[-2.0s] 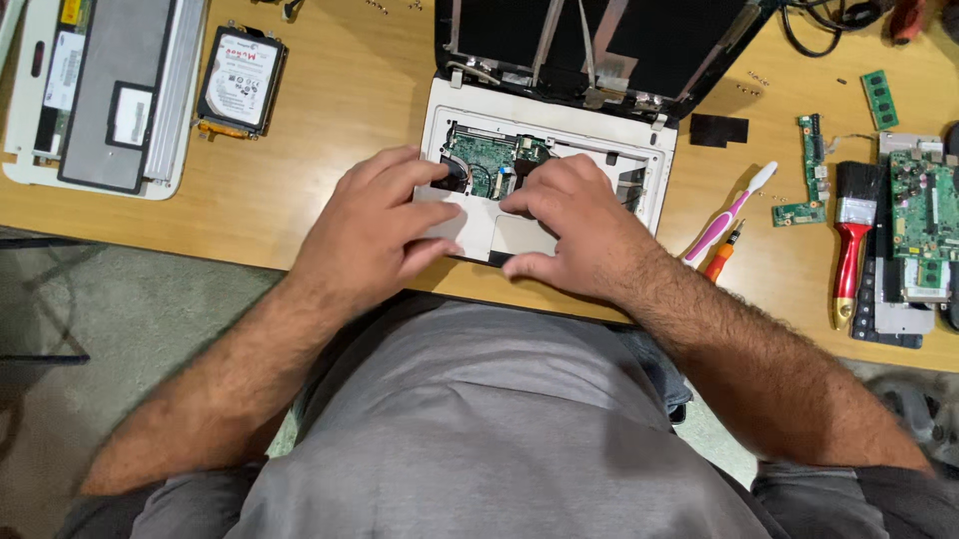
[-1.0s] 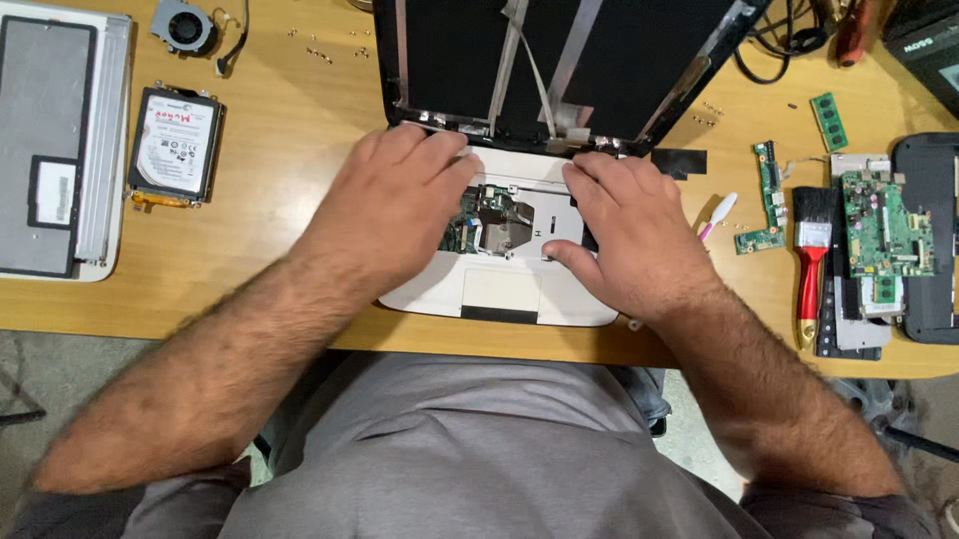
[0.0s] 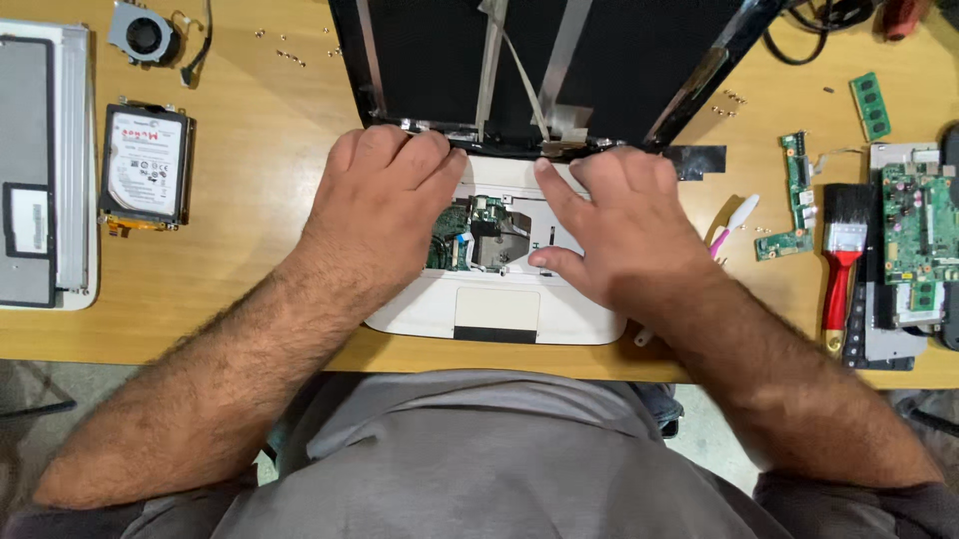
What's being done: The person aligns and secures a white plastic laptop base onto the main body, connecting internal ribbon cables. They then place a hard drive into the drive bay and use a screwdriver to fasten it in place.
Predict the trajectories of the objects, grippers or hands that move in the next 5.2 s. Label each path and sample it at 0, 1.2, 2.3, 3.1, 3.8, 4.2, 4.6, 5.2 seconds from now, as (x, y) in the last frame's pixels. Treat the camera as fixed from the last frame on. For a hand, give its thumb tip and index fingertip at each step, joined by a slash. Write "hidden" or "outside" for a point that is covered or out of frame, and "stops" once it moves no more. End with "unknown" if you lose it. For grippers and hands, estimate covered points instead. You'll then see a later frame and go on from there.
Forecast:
white laptop with black lid: (506, 172) (506, 172) (512, 181) (514, 189) stops
left hand: (424, 187)/(458, 154) (382, 181)/(362, 134) (367, 294)/(372, 171) (411, 276)/(382, 182) (456, 357)/(461, 283) (457, 359)/(441, 301) (461, 375)/(440, 276) (452, 372)/(444, 279)
right hand: (533, 263)/(543, 164) (527, 294)/(541, 165) (549, 361)/(525, 284) (543, 366)/(556, 275) (538, 367)/(552, 269) (530, 369)/(552, 271) (531, 378)/(549, 273) (543, 370)/(555, 288)

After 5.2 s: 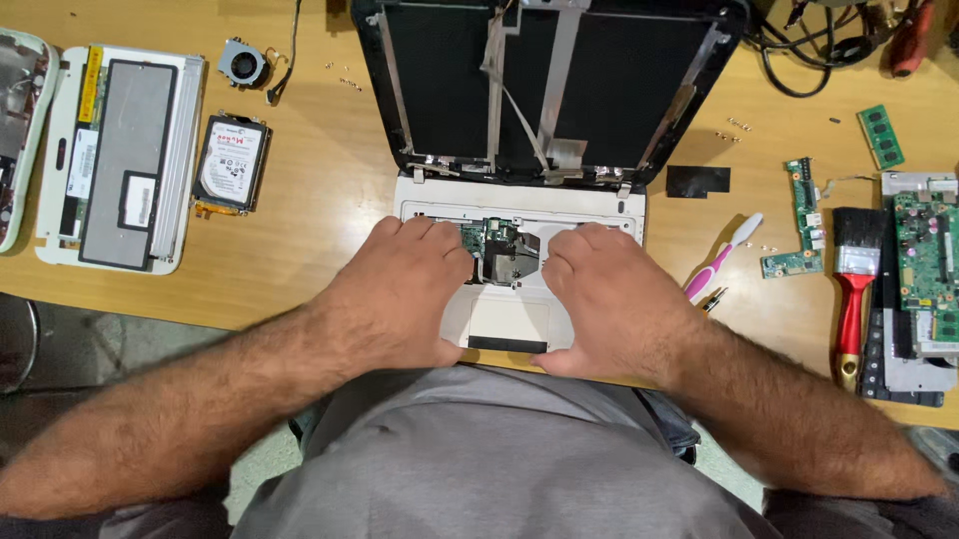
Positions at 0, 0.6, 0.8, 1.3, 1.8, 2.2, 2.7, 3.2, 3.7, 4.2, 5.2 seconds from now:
white laptop with black lid: (520, 198) (516, 195) (513, 197) (502, 205) (498, 204) (502, 199) (490, 205) stops
left hand: (456, 349)/(457, 268) (407, 234)/(402, 179) (409, 248)/(398, 188) (383, 286)/(386, 226) (398, 263)/(384, 198) (402, 254)/(383, 216) (418, 327)/(408, 308) (418, 335)/(406, 305) (423, 350)/(418, 339) (438, 351)/(428, 307) (433, 347)/(424, 310)
right hand: (541, 360)/(559, 285) (541, 361)/(563, 285) (543, 362)/(559, 286) (549, 368)/(560, 291) (540, 370)/(559, 288) (535, 372)/(560, 291) (533, 366)/(555, 288) (533, 371)/(547, 287) (546, 349)/(539, 329) (531, 364)/(518, 322) (480, 365)/(463, 283)

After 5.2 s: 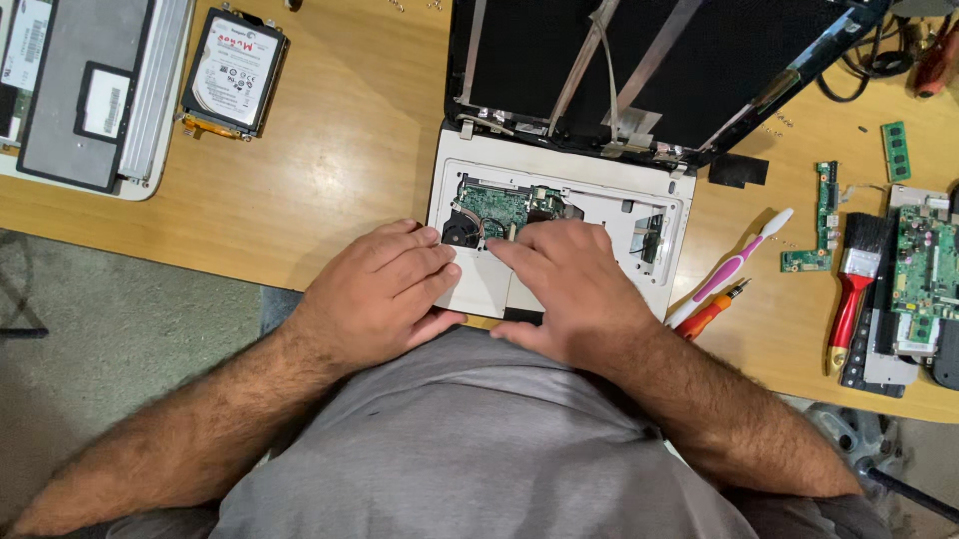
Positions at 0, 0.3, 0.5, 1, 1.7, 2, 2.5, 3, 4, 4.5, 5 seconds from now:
white laptop with black lid: (566, 160) (566, 160) (566, 160) (566, 160) (566, 160) (566, 160) (565, 201) (550, 203) (526, 140) (574, 167) (531, 167)
left hand: (463, 311)/(458, 272) (453, 308)/(450, 272) (465, 305)/(451, 271) (541, 310)/(505, 202) (486, 301)/(457, 195) (458, 194)/(402, 89) (442, 190)/(454, 141) (459, 185)/(465, 149) (414, 128)/(428, 106) (420, 151)/(433, 113) (429, 272)/(398, 91)
right hand: (499, 335)/(494, 246) (521, 331)/(520, 263) (569, 336)/(596, 242) (544, 313)/(578, 210) (631, 302)/(686, 227) (614, 285)/(660, 201) (643, 221)/(701, 168) (645, 232)/(649, 202) (639, 452)/(666, 355) (638, 387)/(671, 344) (716, 399)/(739, 244)

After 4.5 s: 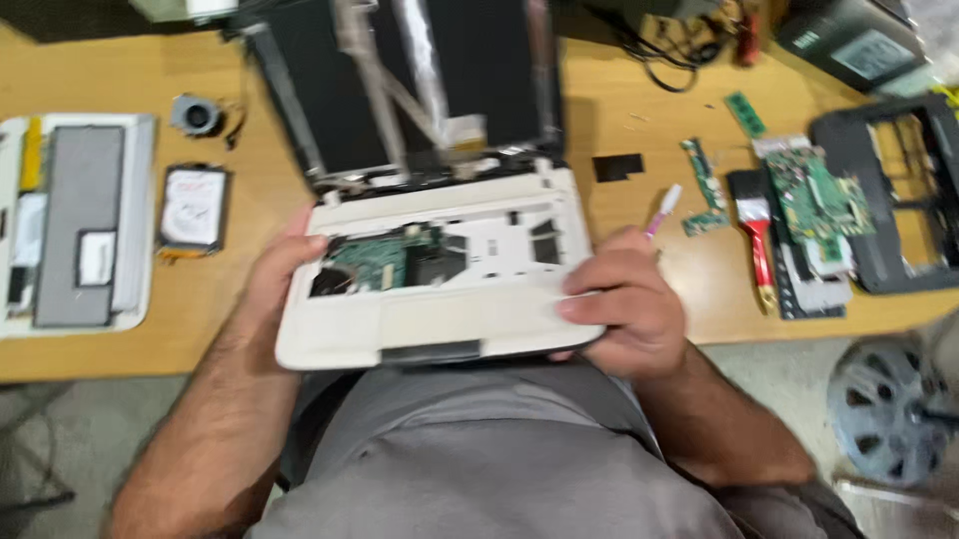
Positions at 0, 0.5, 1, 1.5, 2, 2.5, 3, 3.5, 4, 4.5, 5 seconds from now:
white laptop with black lid: (437, 202) (408, 206) (433, 185) (428, 219) (414, 259) (423, 267) (420, 245) (442, 249) (438, 217) (444, 205) (450, 208)
left hand: (341, 226)/(351, 196) (356, 311)/(304, 187) (342, 368)/(356, 279) (360, 403)/(367, 342) (285, 352)/(289, 242) (300, 388)/(282, 261) (294, 270)/(298, 247) (326, 256)/(340, 229) (340, 234)/(332, 190) (353, 223)/(333, 183) (358, 235)/(321, 178)
right hand: (552, 358)/(561, 313) (605, 346)/(594, 223) (574, 312)/(576, 252) (562, 317)/(562, 257) (557, 331)/(547, 270) (563, 331)/(556, 279) (550, 337)/(546, 287) (566, 298)/(546, 266) (530, 322)/(569, 228) (524, 332)/(546, 248) (606, 294)/(614, 255)

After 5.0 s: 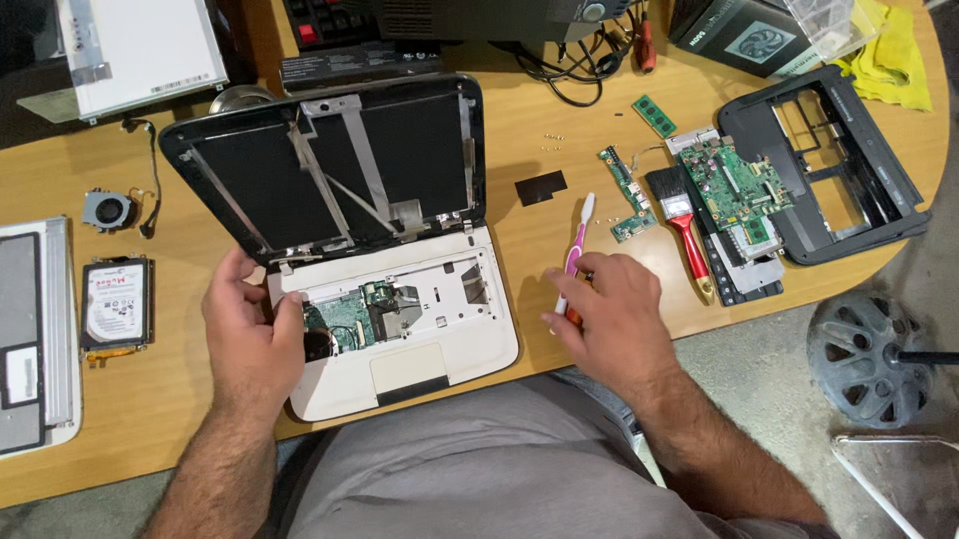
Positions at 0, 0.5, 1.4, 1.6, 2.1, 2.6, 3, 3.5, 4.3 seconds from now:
white laptop with black lid: (381, 258) (380, 257) (400, 227) stops
pink and white toothbrush: (574, 258) (568, 261) (504, 201) stops
left hand: (289, 302)/(239, 254) (255, 255)/(242, 227) (281, 213)/(279, 198) (279, 216)/(240, 194) (361, 268)/(362, 264) (328, 273)/(337, 267) (308, 270)/(318, 272) outside (148, 318)/(81, 291)
right hand: (549, 314)/(550, 275) (552, 266)/(562, 246) (517, 212)/(508, 196) (513, 219)/(507, 202) (427, 291)/(417, 277) (431, 267)/(442, 281) (440, 279)/(439, 286) (424, 286)/(434, 292) (448, 295)/(440, 285)

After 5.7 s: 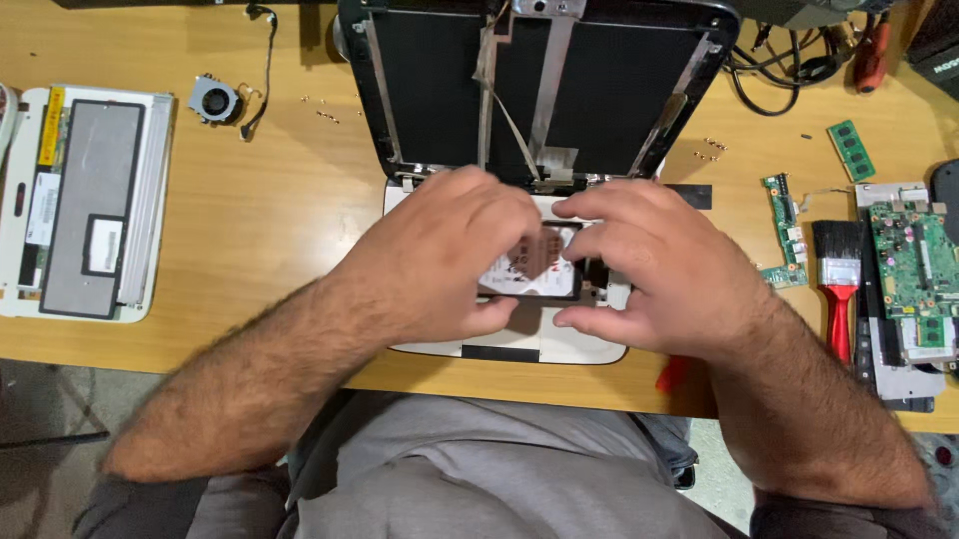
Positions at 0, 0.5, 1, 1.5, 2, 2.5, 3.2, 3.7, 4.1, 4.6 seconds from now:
hard drive with orange connector: (527, 262) (557, 252) (592, 245) (566, 259) (559, 259) (556, 260) (556, 261) (554, 261) (562, 263) (602, 247)
left hand: (521, 303)/(527, 256) (525, 313)/(556, 201) (476, 261)/(479, 265) (460, 258)/(446, 267) (463, 257)/(450, 267) (464, 254)/(450, 268) (466, 258)/(451, 268) (467, 261)/(455, 265) (472, 267)/(458, 257) (476, 239)/(504, 230)
right hand: (556, 325)/(569, 252) (583, 300)/(581, 234) (613, 288)/(618, 237) (577, 309)/(590, 253) (568, 307)/(583, 255) (564, 306)/(578, 253) (564, 311)/(576, 258) (567, 306)/(574, 256) (573, 316)/(592, 274) (623, 283)/(638, 253)

